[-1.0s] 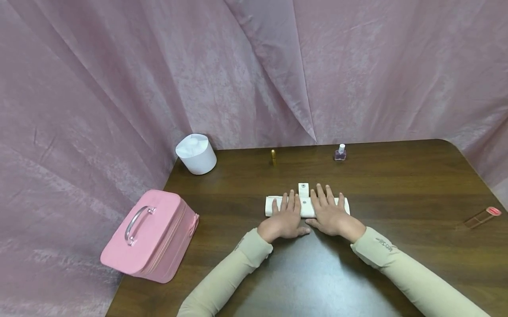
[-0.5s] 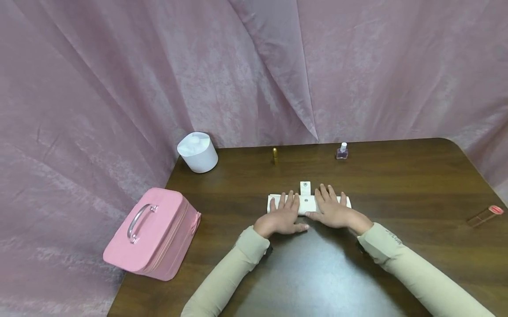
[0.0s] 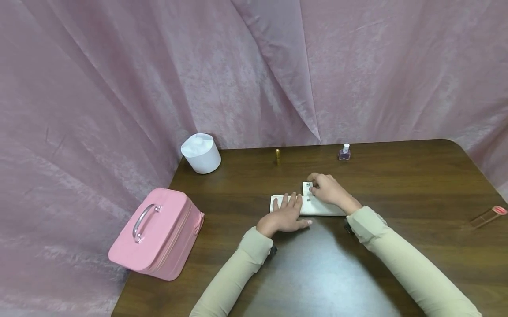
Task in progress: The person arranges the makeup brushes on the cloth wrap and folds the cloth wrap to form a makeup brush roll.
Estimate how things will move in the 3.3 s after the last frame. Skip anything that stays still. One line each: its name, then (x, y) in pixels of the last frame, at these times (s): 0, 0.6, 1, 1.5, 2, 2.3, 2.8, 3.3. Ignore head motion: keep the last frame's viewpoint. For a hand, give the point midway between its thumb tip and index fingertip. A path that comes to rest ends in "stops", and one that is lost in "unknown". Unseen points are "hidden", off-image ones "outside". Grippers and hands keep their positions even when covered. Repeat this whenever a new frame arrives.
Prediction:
right hand: (306, 184) (307, 190) (308, 195) (309, 198) (310, 202) (310, 202) (309, 204) (313, 205)

